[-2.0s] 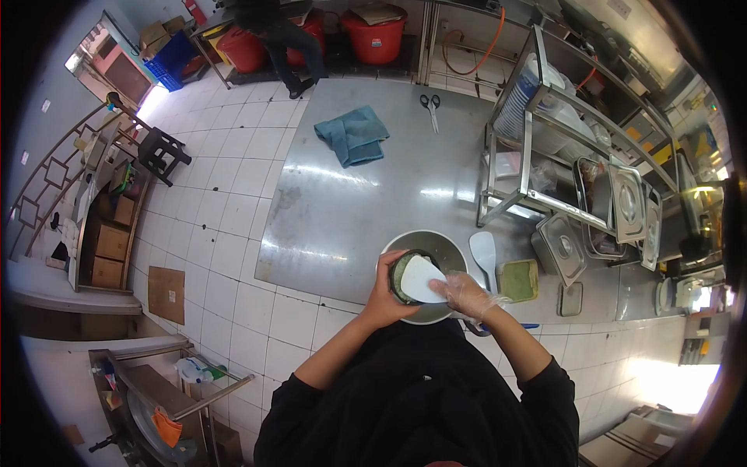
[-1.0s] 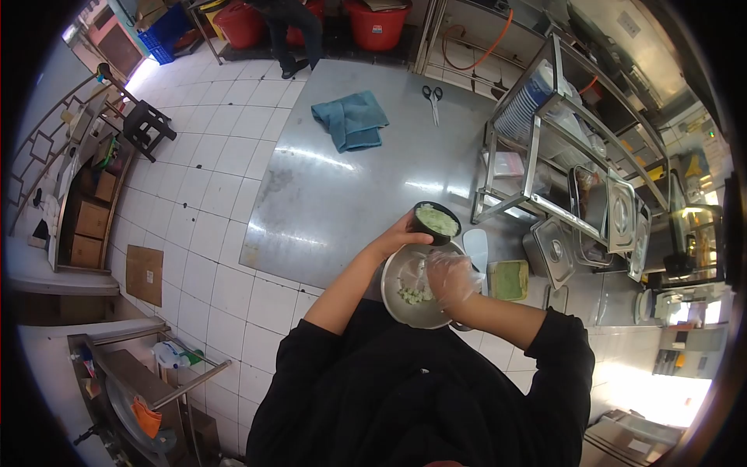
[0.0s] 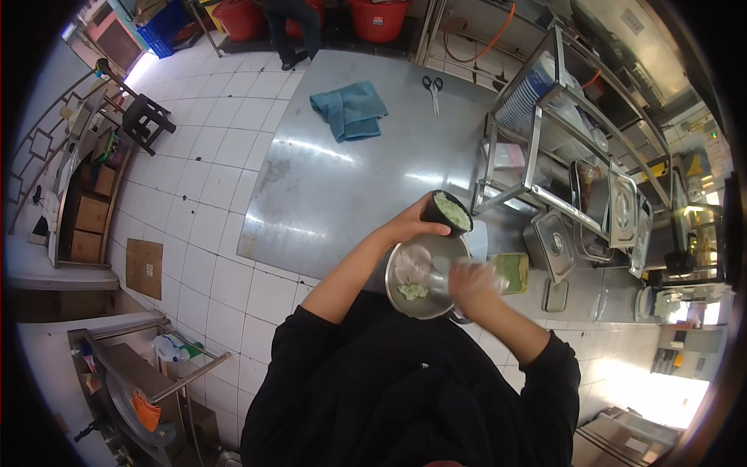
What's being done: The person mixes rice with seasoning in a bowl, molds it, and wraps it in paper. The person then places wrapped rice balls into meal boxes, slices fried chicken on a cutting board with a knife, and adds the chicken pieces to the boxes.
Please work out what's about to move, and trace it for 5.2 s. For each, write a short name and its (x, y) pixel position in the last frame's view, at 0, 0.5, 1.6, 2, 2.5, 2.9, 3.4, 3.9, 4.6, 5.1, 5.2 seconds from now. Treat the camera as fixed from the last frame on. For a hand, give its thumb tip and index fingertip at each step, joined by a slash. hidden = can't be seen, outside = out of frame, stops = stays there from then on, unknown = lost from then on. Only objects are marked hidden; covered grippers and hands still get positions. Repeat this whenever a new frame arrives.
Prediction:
black rice mold cup: (446, 214) (462, 213) (397, 230) (395, 269) (375, 293) (239, 324) (150, 260) (106, 212) (98, 163) (65, 168) (60, 171)
white plastic rice paddle: (437, 281) hidden hidden (408, 273) (394, 277) (407, 242) hidden hidden hidden hidden hidden
steel mixing bowl: (427, 276) (438, 283) (407, 250) (407, 250) (407, 250) (407, 250) hidden hidden hidden hidden hidden
green seasoned rice portion: (452, 211) (468, 210) (400, 237) (399, 285) (381, 310) (214, 345) (117, 271) (89, 211) (85, 163) (58, 167) (57, 169)
left hand: (450, 234)/(452, 200) (475, 234)/(457, 197) (420, 259)/(376, 213) (420, 290)/(384, 262) (405, 308)/(352, 293) (257, 337)/(208, 332) (145, 276)/(120, 262) (134, 307)/(137, 308) (77, 215)/(78, 216) (62, 187)/(59, 184) (62, 188)/(59, 184)
right hand: (448, 286)/(450, 278) (442, 304)/(441, 299) (458, 233)/(466, 235) (422, 258)/(431, 271) (408, 262)/(412, 278) (410, 240)/(428, 240) (138, 253)/(136, 259) (97, 195)/(96, 211) (92, 153)/(91, 161) (59, 164)/(61, 165) (56, 173)/(57, 169)

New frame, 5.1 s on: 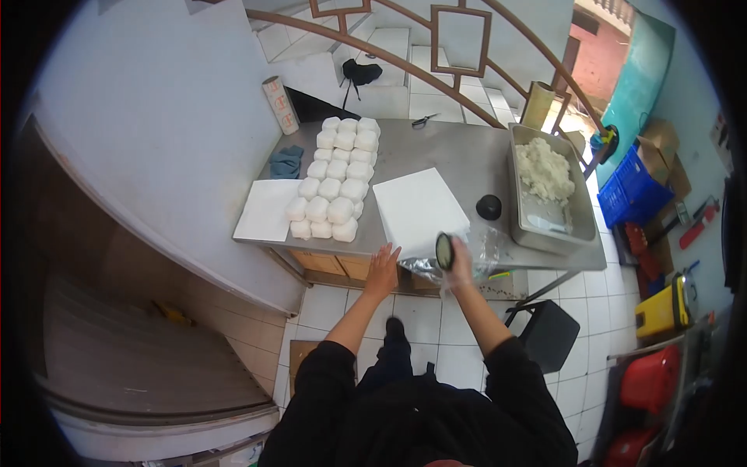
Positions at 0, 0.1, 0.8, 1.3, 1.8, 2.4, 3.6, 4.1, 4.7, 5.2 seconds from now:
black rice mold cup: (445, 251) (432, 214) (465, 187) (465, 187) (465, 187) (465, 187) (410, 221) (468, 193) stops
green seasoned rice portion: (442, 251) (438, 240) (411, 174) (411, 174) (411, 174) (411, 174) (411, 174) (411, 174) (411, 174) hidden
left hand: (394, 271)/(398, 251) (393, 261)/(400, 240) (389, 249)/(393, 243) (390, 244)/(392, 233) (394, 249)/(395, 243) (385, 230)/(385, 227) (382, 261)/(383, 258) (377, 233)/(378, 233) (383, 211)/(381, 211) (409, 228)/(418, 214)
right hand: (453, 242)/(449, 237) (425, 218)/(435, 207) (454, 193)/(462, 175) (448, 239)/(446, 227) (444, 242)/(442, 235) (445, 231)/(448, 231) (410, 221)/(404, 200) (438, 207)/(441, 185) (442, 213)/(447, 218) (417, 200)/(419, 194)

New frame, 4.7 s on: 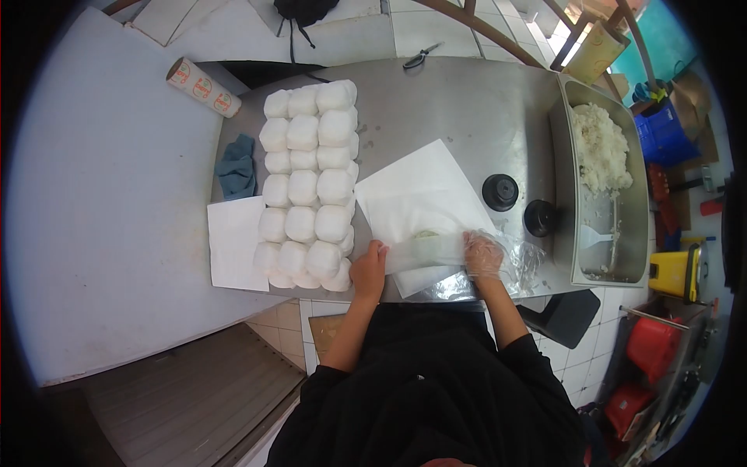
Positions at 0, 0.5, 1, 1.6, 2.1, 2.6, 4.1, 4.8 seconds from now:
black rice mold cup: (500, 191) (500, 191) (500, 191) (500, 191) (500, 191) (500, 191) hidden outside
white wrapping paper sheet: (425, 228) (421, 232) (421, 248) (426, 245) (427, 248) (417, 245) hidden outside
left hand: (384, 248)/(380, 246) (423, 275)/(434, 252) (424, 276)/(436, 263) (409, 249)/(407, 240) (410, 251)/(408, 244) (413, 287)/(413, 259) unknown
right hand: (467, 233)/(473, 238) (428, 205)/(429, 192) (442, 262)/(434, 252) (447, 240)/(450, 227) (446, 255)/(446, 248) (411, 252)/(429, 236) unknown

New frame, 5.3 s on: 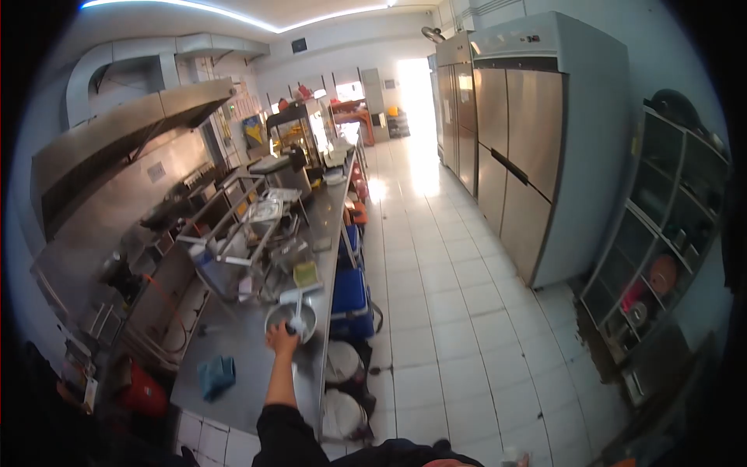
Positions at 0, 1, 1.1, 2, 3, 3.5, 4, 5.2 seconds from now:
white wrapping paper sheet: (511, 458) (404, 210) (400, 199) (353, 148) hidden hidden hidden hidden
rice cooker lid: hidden (275, 164) (275, 164) (275, 164) (270, 145) hidden hidden (253, 141)
rice ball in red-printed wrapper: hidden hidden hidden hidden hidden (300, 201) hidden (281, 156)
rice ball in plain white wrapper: hidden hidden hidden hidden hidden (291, 190) (291, 190) (276, 165)
left hand: (298, 335)/(284, 319) (399, 193)/(402, 198) (395, 186)/(397, 190) (329, 151)/(324, 145) (286, 127)/(284, 120) unknown
right hand: (527, 448)/(514, 446) (409, 206)/(408, 208) (404, 192)/(402, 193) (354, 144)/(354, 143) (340, 136)/(340, 138) unknown

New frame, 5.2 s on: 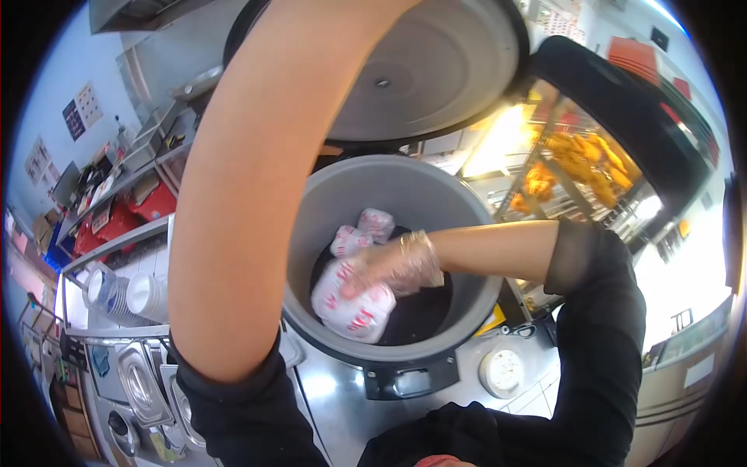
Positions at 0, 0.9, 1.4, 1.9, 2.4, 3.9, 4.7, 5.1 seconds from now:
rice cooker lid: (391, 72) (485, 260) stops
rice ball in red-printed wrapper: (360, 309) (645, 392) (630, 406) (618, 303) (584, 295) stops
rice ball in plain white wrapper: (330, 292) (635, 389) (623, 392) (687, 329) (678, 297) (566, 314) stops
sliding glass door of food warmer: (593, 231) (593, 231) (593, 231) (593, 231) (593, 231) (652, 232) (680, 222) (680, 222)
left hand: outside (581, 404)/(585, 380) (633, 391)/(625, 378) (689, 340)/(696, 303) (681, 315)/(688, 280) (620, 264)/(620, 259) (607, 325)/(612, 314) (600, 328)/(606, 320)
right hand: (347, 285)/(326, 285) (666, 378)/(651, 374) (652, 385)/(639, 390) (630, 291)/(623, 291) (614, 283)/(614, 276) (658, 284)/(658, 282) (621, 139)/(620, 125) (602, 148)/(599, 128)

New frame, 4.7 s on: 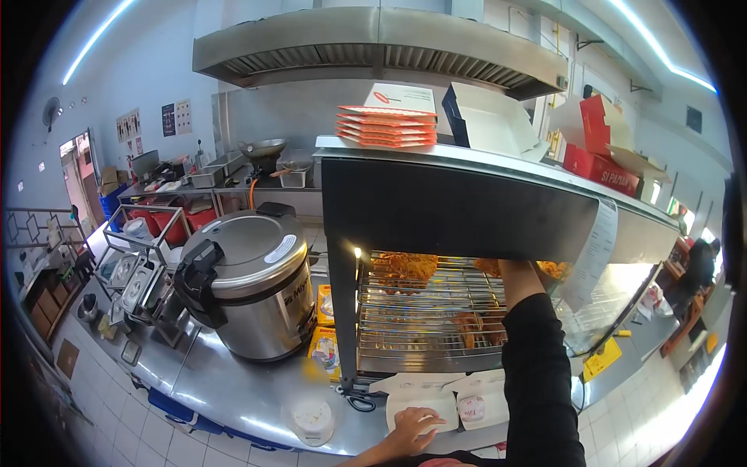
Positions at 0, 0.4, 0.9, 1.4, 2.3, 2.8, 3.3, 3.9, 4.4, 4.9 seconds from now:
sliding glass door of food warmer: (578, 309) (578, 309) (578, 309) (578, 309) (568, 323) (496, 314) (557, 319) hidden hidden hidden
fried chicken piece: hidden hidden hidden hidden outside (611, 415) (606, 340) (611, 355) stops
round brown patty: hidden hidden hidden hidden (598, 344) (598, 344) (598, 344) (598, 344) (617, 355) (616, 359)
left hand: (435, 432)/(446, 421) (426, 433)/(438, 427) (411, 435)/(412, 426) (432, 439)/(443, 435) (517, 344)/(518, 335) (469, 348)/(468, 337) (607, 400)/(612, 379) (601, 382)/(594, 367) (613, 402)/(604, 385) (615, 391)/(608, 379)
right hand: (483, 211)/(488, 196) (401, 213)/(393, 193) (404, 219)/(392, 198) (417, 237)/(394, 222) outside/(619, 463) (617, 408)/(620, 406) (613, 338)/(616, 331) (615, 365)/(614, 360) (627, 363)/(626, 351) (619, 361)/(620, 346)

